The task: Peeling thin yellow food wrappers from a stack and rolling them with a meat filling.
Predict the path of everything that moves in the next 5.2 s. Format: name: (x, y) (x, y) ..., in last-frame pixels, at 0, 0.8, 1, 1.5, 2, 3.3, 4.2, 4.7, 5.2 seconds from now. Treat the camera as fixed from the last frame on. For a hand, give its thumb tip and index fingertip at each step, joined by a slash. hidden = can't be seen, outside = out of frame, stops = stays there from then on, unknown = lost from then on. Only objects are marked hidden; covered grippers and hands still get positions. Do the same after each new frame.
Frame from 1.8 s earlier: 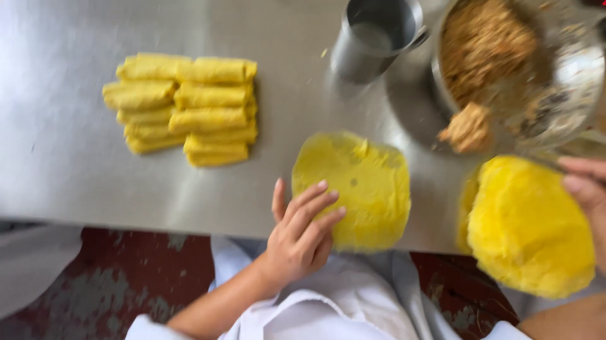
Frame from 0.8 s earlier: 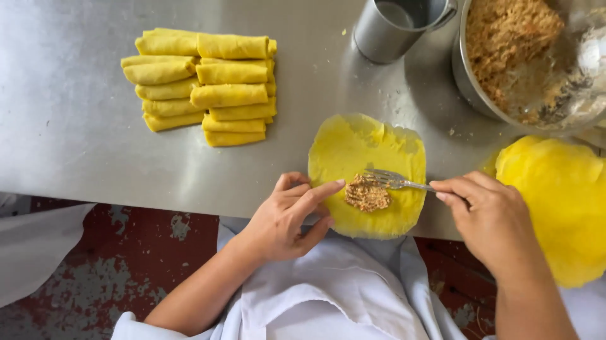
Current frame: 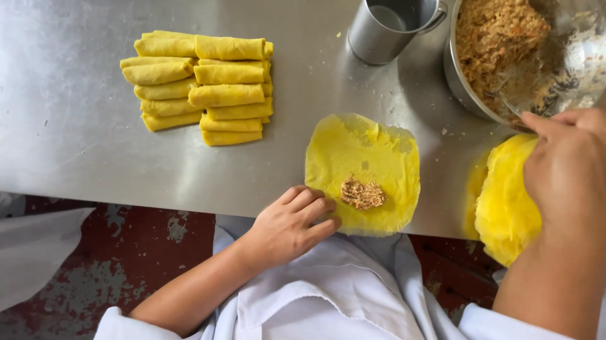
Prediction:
metal fork: (526, 118) (539, 132) stops
thin yellow wrapper: (363, 175) (367, 156) (364, 155) (356, 149) (374, 148) (380, 128) (427, 161) (231, 40) (232, 57)
left hand: (333, 219)/(334, 221) (331, 169)/(340, 136) (361, 199)/(384, 176) (345, 202)/(340, 158) (374, 180)/(387, 174) (367, 120)/(365, 117) (399, 176)/(420, 161) (209, 33)/(207, 36) (352, 127)/(364, 120)
right hand: (551, 137)/(530, 118) (405, 186)/(411, 167) (404, 195)/(400, 179) (387, 187)/(390, 163) (382, 178)/(389, 158) (400, 132)/(400, 125) (421, 164)/(425, 149) (399, 164)/(391, 160) (501, 236)/(489, 240)

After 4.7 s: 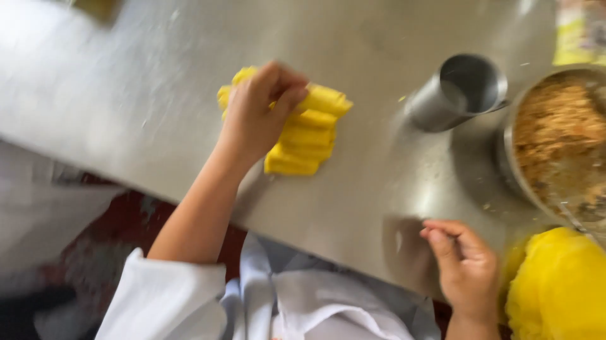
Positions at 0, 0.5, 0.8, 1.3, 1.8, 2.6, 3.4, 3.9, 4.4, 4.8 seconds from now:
metal fork: (578, 225) (578, 225) (578, 225) (578, 225) (578, 225) (578, 225) (578, 225) (578, 225) outside (580, 232)
thin yellow wrapper: (314, 97) (309, 109) stops
thin yellow wrapper: hidden (590, 311) (590, 311) outside (431, 232) (405, 243) stops
left hand: (300, 91)/(298, 92) (405, 193)/(417, 190) outside outside (374, 258)/(404, 261) (506, 122)/(466, 117) (479, 155)/(470, 132) (392, 264)/(405, 190) (367, 251)/(374, 234) (373, 250)/(381, 242)
right hand: (436, 231)/(429, 225) (529, 330)/(516, 330) outside outside (475, 293)/(463, 288) (431, 262)/(431, 266) (441, 270)/(438, 283) (588, 271)/outside outside outside/(600, 234)

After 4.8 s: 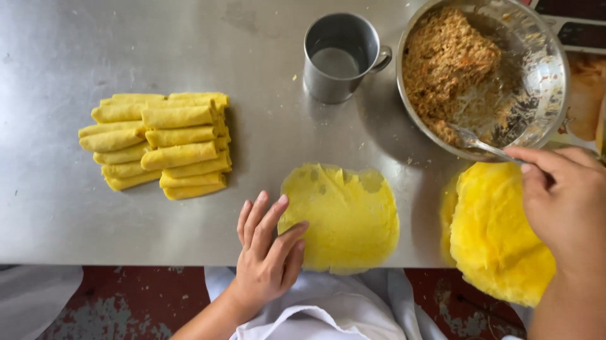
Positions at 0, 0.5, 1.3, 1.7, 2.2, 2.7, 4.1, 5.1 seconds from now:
metal fork: (494, 150) (366, 231) (536, 131) (506, 120) (387, 230) hidden (493, 149) (493, 149)
thin yellow wrapper: (339, 218) (339, 218) (339, 218) (339, 218) (339, 218) (339, 218) (330, 196) (334, 196)
portion of meat filling: (445, 132) (332, 229) (334, 233) (334, 233) (334, 233) (334, 233) hidden hidden
left hand: (298, 241)/(305, 229) (279, 243)/(294, 236) (306, 258)/(309, 253) (305, 250)/(310, 246) (296, 271)/(299, 265) (303, 289)/(299, 274) (333, 251)/(348, 224) (323, 228)/(327, 213)
right hand: (533, 166)/(512, 146) (419, 254)/(392, 238) (576, 152)/(564, 131) (533, 127)/(522, 121) (424, 239)/(405, 227) unknown

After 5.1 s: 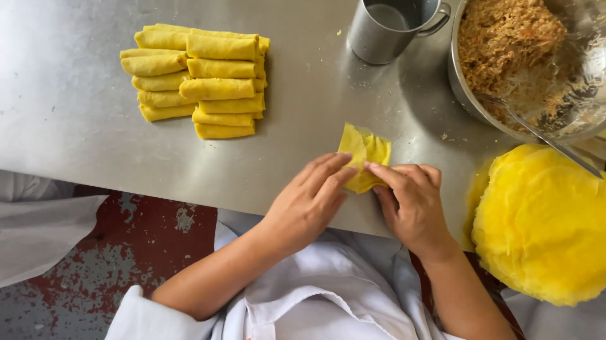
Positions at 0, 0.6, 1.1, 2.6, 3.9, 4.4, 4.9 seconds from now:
thin yellow wrapper: (364, 160) (364, 148) (363, 148) (316, 169) (206, 67) stops
thin yellow wrapper: hidden hidden hidden hidden (557, 216) outside outside
left hand: (349, 189)/(356, 173) (357, 163)/(351, 162) (357, 147)/(349, 149) (277, 157)/(288, 144) (542, 265)/(558, 264) outside outside
right hand: (373, 185)/(372, 162) (374, 168)/(375, 145) (369, 156)/(362, 152) (353, 175)/(347, 167) outside outside outside

